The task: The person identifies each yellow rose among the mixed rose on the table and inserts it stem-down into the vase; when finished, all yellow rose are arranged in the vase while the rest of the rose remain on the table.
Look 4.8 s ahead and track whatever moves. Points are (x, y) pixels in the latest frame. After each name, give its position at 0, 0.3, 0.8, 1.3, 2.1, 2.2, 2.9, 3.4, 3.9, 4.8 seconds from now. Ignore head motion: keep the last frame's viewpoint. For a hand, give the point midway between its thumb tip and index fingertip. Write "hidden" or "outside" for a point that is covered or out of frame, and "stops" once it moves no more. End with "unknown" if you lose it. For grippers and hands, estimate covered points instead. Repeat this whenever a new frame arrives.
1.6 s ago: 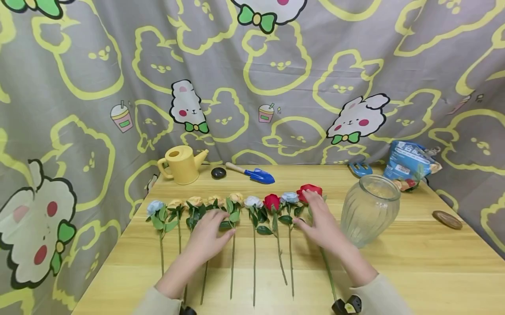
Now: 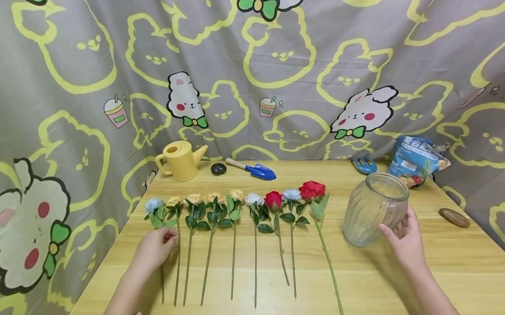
yellow rose: (178, 236) (178, 236) (181, 236) (178, 237) (204, 171) (218, 166) (330, 114) (411, 94) (413, 149) (408, 172)
left hand: (177, 240) (176, 246) (179, 247) (173, 245) (205, 183) (218, 175) (327, 138) (408, 125) (400, 172) (399, 189)

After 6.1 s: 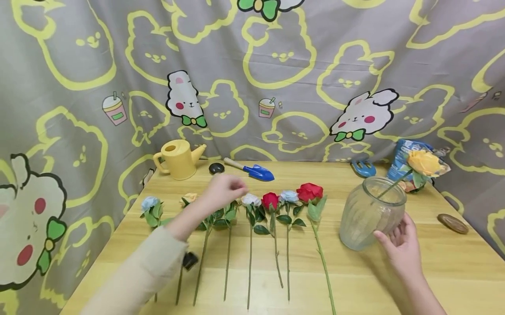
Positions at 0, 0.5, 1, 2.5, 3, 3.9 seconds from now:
yellow rose: (183, 245) (183, 245) (184, 240) (283, 120) (433, 104) (411, 178)
left hand: (248, 193) (183, 241) (183, 248) (287, 135) (417, 137) (396, 194)

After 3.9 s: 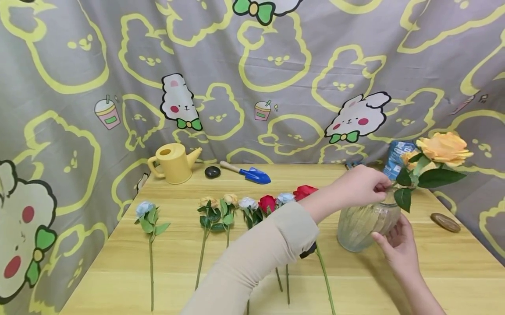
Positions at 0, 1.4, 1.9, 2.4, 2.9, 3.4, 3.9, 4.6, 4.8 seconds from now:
yellow rose: (406, 179) (403, 191) (402, 195) stops
yellow rose: (204, 239) (204, 239) (204, 239) (204, 239) (204, 239) (203, 244) (201, 239) (259, 132) (291, 102)
left hand: (392, 195) (402, 201) (394, 193) (266, 180) (193, 242) (201, 252) (200, 243) (262, 149) (299, 124)

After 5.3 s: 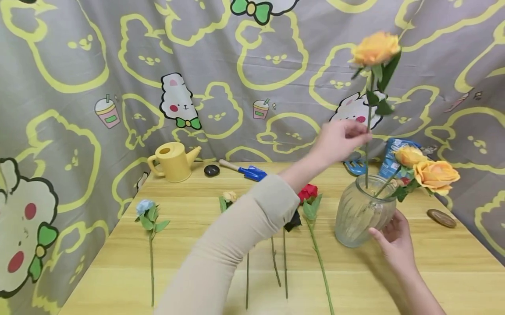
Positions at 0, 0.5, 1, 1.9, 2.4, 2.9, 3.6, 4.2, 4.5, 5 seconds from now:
yellow rose: (369, 116) (376, 157) (372, 171) (371, 178) (369, 183) stops
yellow rose: (226, 207) (226, 207) (226, 207) (226, 207) (226, 207) (226, 207) (229, 237) (230, 224) (262, 185) (354, 120)
left hand: (374, 136) (373, 172) (375, 176) (377, 175) (352, 173) (239, 189) (227, 243) (228, 227) (260, 195) (355, 139)

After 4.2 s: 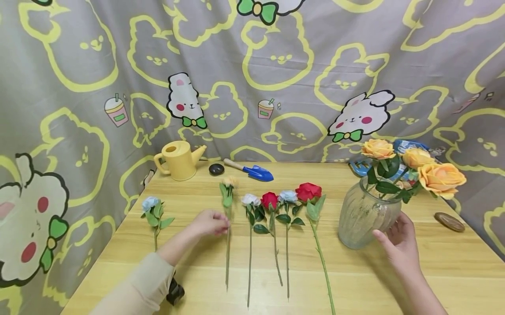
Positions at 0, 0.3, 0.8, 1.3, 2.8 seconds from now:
yellow rose: (229, 222) (257, 184) (351, 121) (392, 124) (386, 183)
left hand: (231, 225) (262, 195) (358, 140) (396, 141) (380, 178)

